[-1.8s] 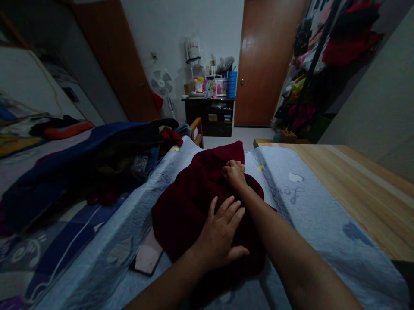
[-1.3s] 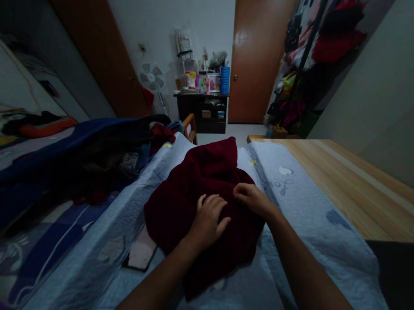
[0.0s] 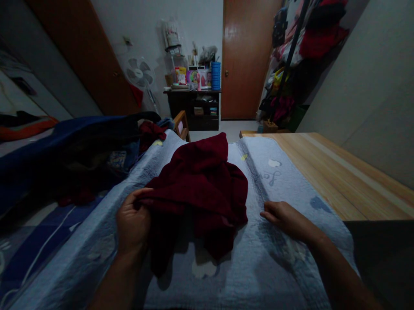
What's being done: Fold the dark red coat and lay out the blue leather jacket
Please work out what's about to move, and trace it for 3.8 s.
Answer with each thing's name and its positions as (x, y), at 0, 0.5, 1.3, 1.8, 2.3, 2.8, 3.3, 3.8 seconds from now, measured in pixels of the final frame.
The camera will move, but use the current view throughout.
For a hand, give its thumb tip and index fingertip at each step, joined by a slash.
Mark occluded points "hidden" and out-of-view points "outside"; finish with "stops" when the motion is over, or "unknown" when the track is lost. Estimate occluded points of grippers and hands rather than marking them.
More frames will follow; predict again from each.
dark red coat: (199, 191) (194, 198) (190, 193) (188, 194) (210, 204) (219, 199) stops
left hand: (154, 199)/(153, 190) (144, 221)/(141, 190) (197, 226)/(210, 202) (217, 213)/(208, 194) (227, 247)/(239, 232) (190, 159)/(183, 145) (199, 168)/(202, 170) (199, 164)/(197, 162)
right hand: (263, 215)/(270, 222) (238, 219)/(240, 191) (241, 189)/(238, 181) (302, 138)/(304, 128) (311, 162)/(306, 159) (253, 155)/(255, 149) (256, 174)/(253, 177) (246, 160)/(248, 160)

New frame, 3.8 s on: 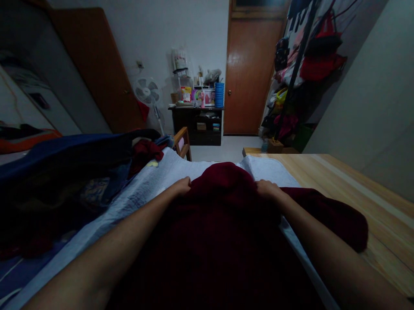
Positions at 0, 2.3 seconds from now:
dark red coat: (220, 237) (219, 212)
left hand: (197, 192)/(195, 188) (173, 161)/(174, 156)
right hand: (252, 189)/(255, 187) (266, 153)/(267, 152)

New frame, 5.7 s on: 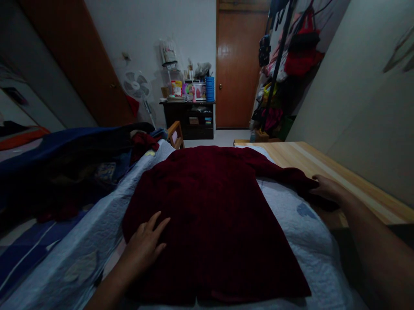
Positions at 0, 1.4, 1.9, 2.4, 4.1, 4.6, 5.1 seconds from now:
dark red coat: (212, 220) (195, 201) (196, 198) (195, 200) (209, 215) (205, 216) (203, 217)
left hand: (160, 245)/(168, 220) (249, 176)/(254, 162) (266, 184)/(269, 167) (268, 179)/(264, 163) (47, 207)/(72, 196) (46, 216)/(41, 208) (27, 231)/outside
right hand: (309, 189)/(307, 183) (352, 180)/(349, 168) (331, 181)/(334, 176) (324, 178)/(329, 171) (242, 239)/(238, 231) stops

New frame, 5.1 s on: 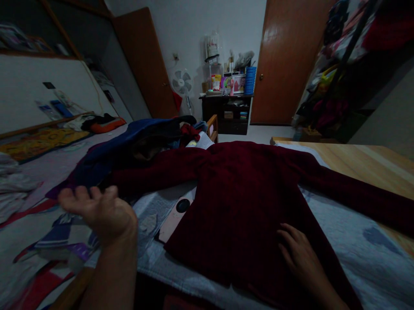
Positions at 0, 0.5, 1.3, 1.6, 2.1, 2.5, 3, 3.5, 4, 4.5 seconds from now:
dark red coat: (249, 211) (246, 205) (246, 208) (243, 208) (240, 206) (241, 205) stops
left hand: (128, 188)/(94, 174) (188, 213)/(194, 196) (182, 231)/(184, 217) (172, 244)/(183, 224) (179, 274)/(193, 252) (229, 262)/(237, 253) (223, 221)/(227, 222) (221, 289)/(239, 256) (222, 229)/(223, 228) (235, 263)/(239, 262)
right hand: (281, 243)/(276, 233) (282, 262)/(278, 241) (292, 296)/(277, 266) (291, 286)/(270, 261) (299, 277)/(276, 250) (288, 246)/(283, 237) (297, 217)/(293, 215) (252, 279)/(249, 261) (250, 258)/(247, 264) (243, 304)/(229, 289)

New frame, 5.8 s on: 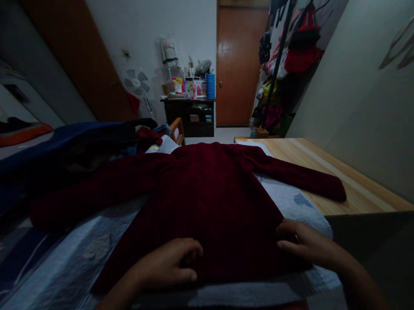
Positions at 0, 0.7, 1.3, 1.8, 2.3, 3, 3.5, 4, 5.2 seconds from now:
dark red coat: (207, 207) (210, 203) (215, 198) (217, 194) (216, 189) (210, 187) (208, 187) (210, 189) (209, 198)
left hand: (190, 271)/(200, 258) (186, 198)/(178, 190) (188, 174)/(186, 166) (190, 161)/(188, 156) (196, 165)/(193, 158) (203, 160)/(198, 154) (196, 158)/(190, 154) (198, 161)/(194, 156) (211, 217)/(213, 199)
right hand: (279, 239)/(278, 239) (249, 170)/(251, 171) (251, 163)/(252, 164) (246, 149)/(255, 146) (252, 146)/(252, 146) (218, 157)/(223, 152) (217, 156)/(224, 152) (219, 159)/(224, 155) (214, 193)/(212, 186)

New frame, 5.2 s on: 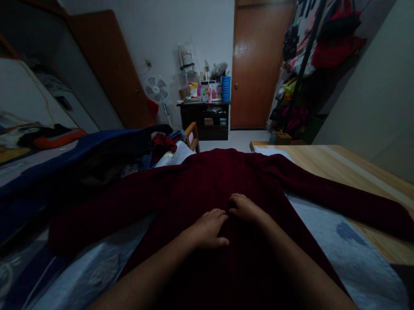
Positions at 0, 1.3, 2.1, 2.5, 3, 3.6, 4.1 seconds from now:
dark red coat: (225, 215) (223, 231) (225, 226) (227, 224) (226, 225) (226, 217) (225, 224)
left hand: (228, 245)/(231, 219) (222, 282)/(231, 267) (201, 196)/(209, 190) (203, 198)/(211, 192) (203, 195)/(207, 194) (218, 192)/(215, 183) (218, 206)/(223, 194)
right hand: (231, 211)/(228, 202) (238, 225)/(239, 223) (220, 236)/(213, 229) (212, 241)/(208, 242) (216, 245)/(210, 244) (225, 249)/(228, 245) (253, 289)/(230, 265)

